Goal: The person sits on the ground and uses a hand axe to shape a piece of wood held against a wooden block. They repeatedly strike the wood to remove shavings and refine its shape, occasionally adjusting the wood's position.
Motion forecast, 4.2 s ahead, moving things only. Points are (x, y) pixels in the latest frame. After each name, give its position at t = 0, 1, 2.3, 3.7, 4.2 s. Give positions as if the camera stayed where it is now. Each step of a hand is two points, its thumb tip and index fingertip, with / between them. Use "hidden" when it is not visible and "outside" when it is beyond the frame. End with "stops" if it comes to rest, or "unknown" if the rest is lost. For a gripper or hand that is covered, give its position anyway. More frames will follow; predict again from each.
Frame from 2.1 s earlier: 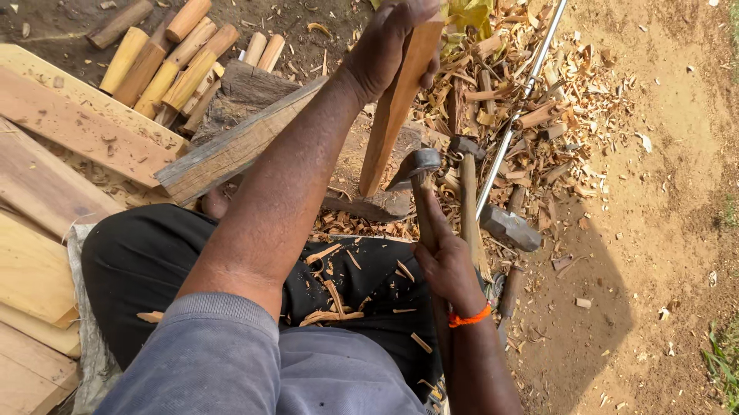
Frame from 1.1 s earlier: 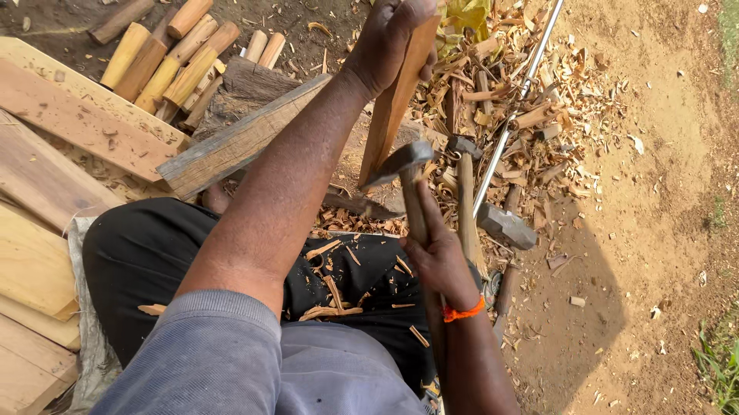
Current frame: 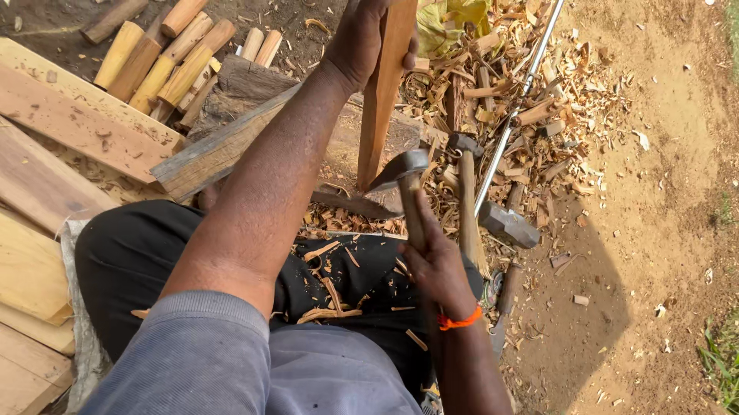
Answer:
hand axe with wooden handle: (415, 221) (412, 221) (437, 220) (432, 228) (534, 217)
tapered reddish-brown wood piece: (382, 90) (378, 86) (283, 264) hidden (387, 100)
left hand: outside/(417, 17) outside/(409, 30) (243, 214)/(273, 206) unknown
right hand: (403, 236)/(425, 174) (401, 237)/(420, 178) (430, 232)/(432, 190) (423, 235)/(430, 184) (472, 254)/(539, 201)

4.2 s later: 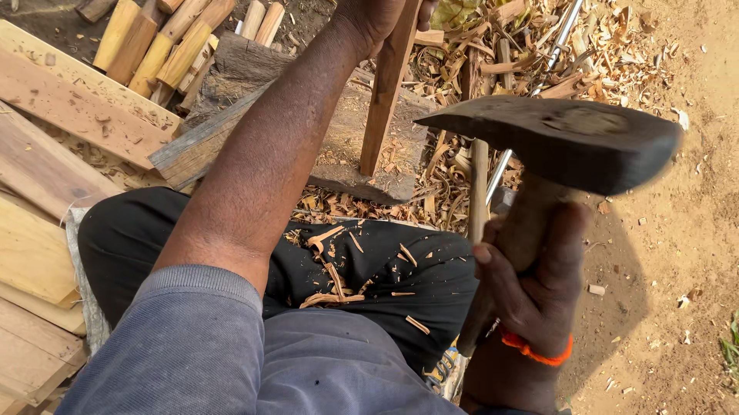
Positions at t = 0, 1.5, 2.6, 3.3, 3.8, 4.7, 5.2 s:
hand axe with wooden handle: (533, 207) (692, 226) (665, 204) (425, 207) (435, 200) (540, 180) (489, 194)
left hand: outside/(428, 7) outside/(450, 9) outside/(451, 13) outside/(453, 8) outside/(448, 5) unknown
right hand: (467, 244)/(539, 191) (559, 224)/(708, 180) (532, 214)/(624, 168) (418, 212)/(450, 146) (428, 205)/(474, 135) (470, 223)/(553, 168) (446, 227)/(507, 162)

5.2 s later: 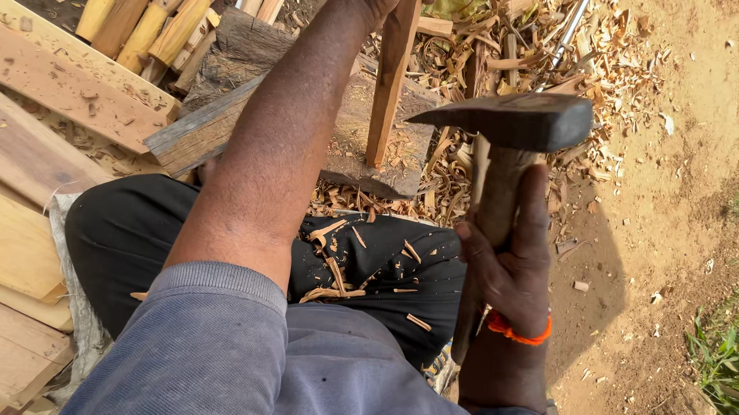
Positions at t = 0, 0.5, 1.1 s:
hand axe with wooden handle: (500, 196) (439, 216) (438, 212)
tapered reddish-brown wood piece: hidden (397, 69) (412, 85)
right hand: (455, 228)/(519, 165) (428, 232)/(455, 179) (420, 219)/(452, 170)

